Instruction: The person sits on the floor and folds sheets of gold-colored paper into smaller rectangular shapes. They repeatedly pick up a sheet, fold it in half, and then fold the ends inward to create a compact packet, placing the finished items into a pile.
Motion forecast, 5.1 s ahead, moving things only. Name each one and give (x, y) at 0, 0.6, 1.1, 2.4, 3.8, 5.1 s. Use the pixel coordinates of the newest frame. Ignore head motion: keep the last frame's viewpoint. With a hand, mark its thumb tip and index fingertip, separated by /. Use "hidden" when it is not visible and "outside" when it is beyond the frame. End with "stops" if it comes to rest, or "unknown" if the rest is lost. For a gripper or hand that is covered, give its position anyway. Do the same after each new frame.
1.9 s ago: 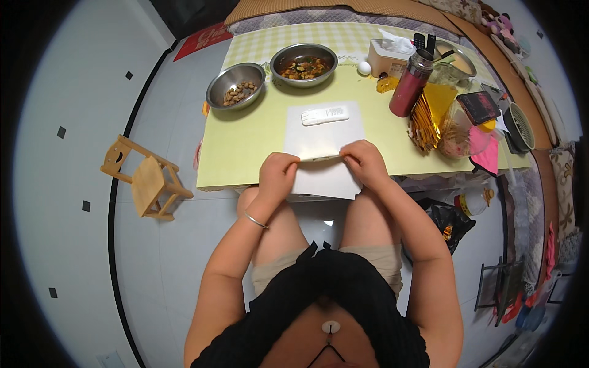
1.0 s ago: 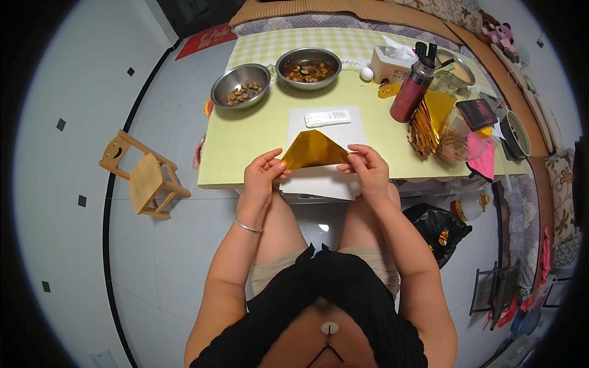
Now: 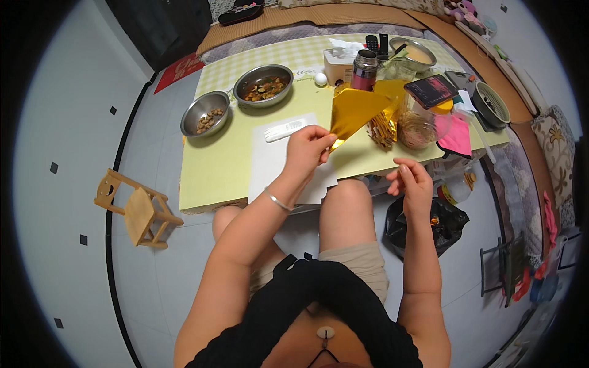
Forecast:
folded gold paper piece: (354, 110) (387, 93) (390, 99) stops
stack of white-backed foil sheets: (279, 161) (279, 161) (279, 161) (279, 161) (288, 159) (295, 156)
left hand: (335, 136)/(332, 139) (387, 106)/(388, 112) (309, 114)/(306, 120) (236, 169)/(238, 172) (284, 193)/(282, 178) (301, 193)/(293, 170)
right hand: (402, 165)/(395, 160) (398, 211)/(392, 209) (341, 229)/(361, 198) (374, 125)/(392, 101) (342, 143)/(337, 147) (341, 147)/(341, 151)

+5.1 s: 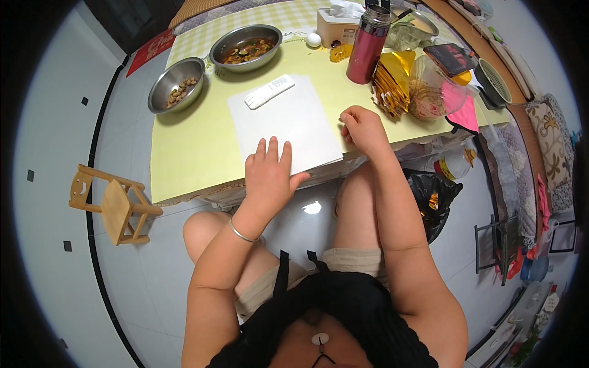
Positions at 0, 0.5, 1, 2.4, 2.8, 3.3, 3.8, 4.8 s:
stack of white-backed foil sheets: (287, 127) (276, 124) (274, 117) (283, 130) (278, 137) stops
left hand: (296, 171)/(286, 144) (271, 166)/(271, 154) (253, 149)/(247, 133) (242, 146)/(215, 132) (248, 145)/(218, 128) (245, 148)/(218, 127) (249, 145)/(219, 127) (255, 156)/(233, 126)
right hand: (342, 116)/(341, 121) (313, 170)/(299, 130) (320, 124)/(316, 119) (338, 141)/(312, 127) (335, 121)/(327, 115) (333, 125)/(328, 121) (329, 128)/(324, 121) (309, 160)/(299, 127)

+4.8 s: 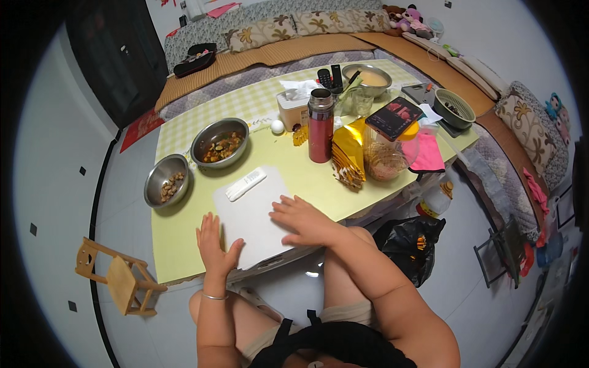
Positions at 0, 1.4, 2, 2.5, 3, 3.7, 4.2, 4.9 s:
gold foil sheet with white back: (258, 221) (258, 209) (259, 208) (257, 208) (257, 209) (258, 206) (259, 210) (263, 215)
left hand: (242, 241)/(219, 217) (233, 225)/(224, 219) (231, 217)/(228, 204) (264, 252)/(257, 225) (230, 216)/(222, 204) (219, 208)/(217, 206) (223, 218)/(227, 218) (233, 226)/(230, 229)
right hand: (288, 239)/(275, 212) (287, 200)/(297, 200) (287, 201)/(296, 202) (270, 241)/(263, 213) (280, 200)/(279, 189) (283, 195)/(285, 182) (284, 187)/(284, 192) (290, 202)/(295, 207)

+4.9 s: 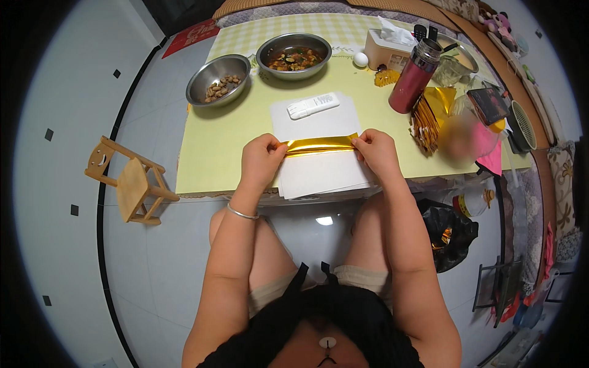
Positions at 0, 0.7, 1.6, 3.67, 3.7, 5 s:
gold foil sheet with white back: (319, 145) (319, 147) (319, 147) (307, 151) (304, 152) (309, 152)
left hand: (283, 147)/(279, 150) (290, 150)/(286, 144) (303, 181)/(288, 148) (287, 155)/(295, 157) (287, 157)/(294, 159) (286, 181)/(285, 178)
right hand: (354, 140)/(357, 148) (357, 141)/(362, 138) (349, 157)/(349, 141) (343, 154)/(361, 102) (343, 157)/(355, 106) (344, 173)/(340, 169)

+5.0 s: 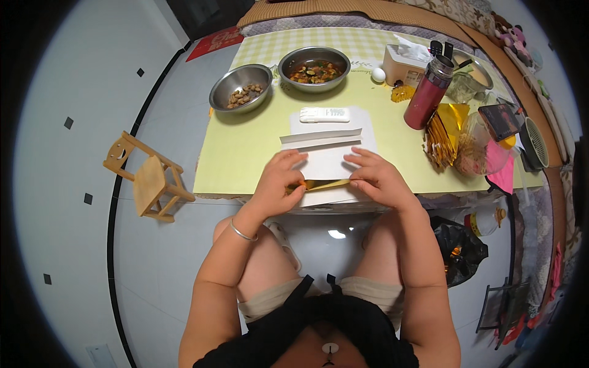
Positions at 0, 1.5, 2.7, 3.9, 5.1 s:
gold foil sheet with white back: (324, 163) (331, 150) (328, 148) (326, 157) (319, 177)
left hand: (301, 189)/(300, 186) (339, 194)/(331, 153) (349, 213)/(350, 170) (325, 169)/(318, 173) (292, 195)/(296, 187)
right hand: (357, 185)/(353, 181) (359, 148)/(366, 148) (355, 175)/(361, 149) (346, 159)/(351, 146) (348, 198)/(340, 186)

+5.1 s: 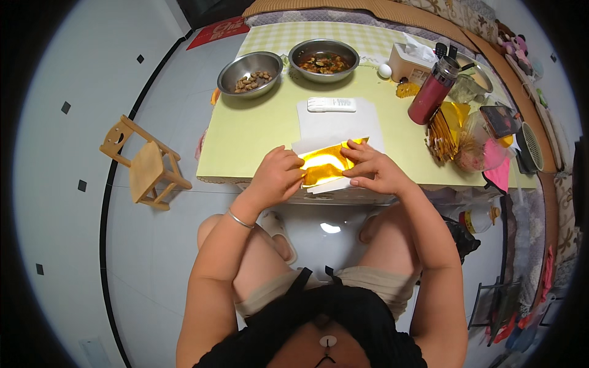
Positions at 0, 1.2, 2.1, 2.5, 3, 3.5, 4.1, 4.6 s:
gold foil sheet with white back: (326, 164) (325, 157) (326, 157) (326, 157) (335, 158) (336, 162) (331, 165) (329, 143)
left hand: (298, 180)/(303, 172) (305, 168)/(302, 163) (306, 155)/(298, 154) (310, 169)/(304, 164) (318, 157)/(317, 138) (320, 186)/(332, 160) (308, 178)/(313, 159) (300, 150)/(299, 148)
right hand: (353, 185)/(345, 174) (323, 175)/(331, 172) (330, 169)/(326, 151) (332, 170)/(327, 149) (354, 147)/(343, 124) (348, 167)/(346, 141) (356, 178)/(352, 147) (358, 153)/(357, 146)

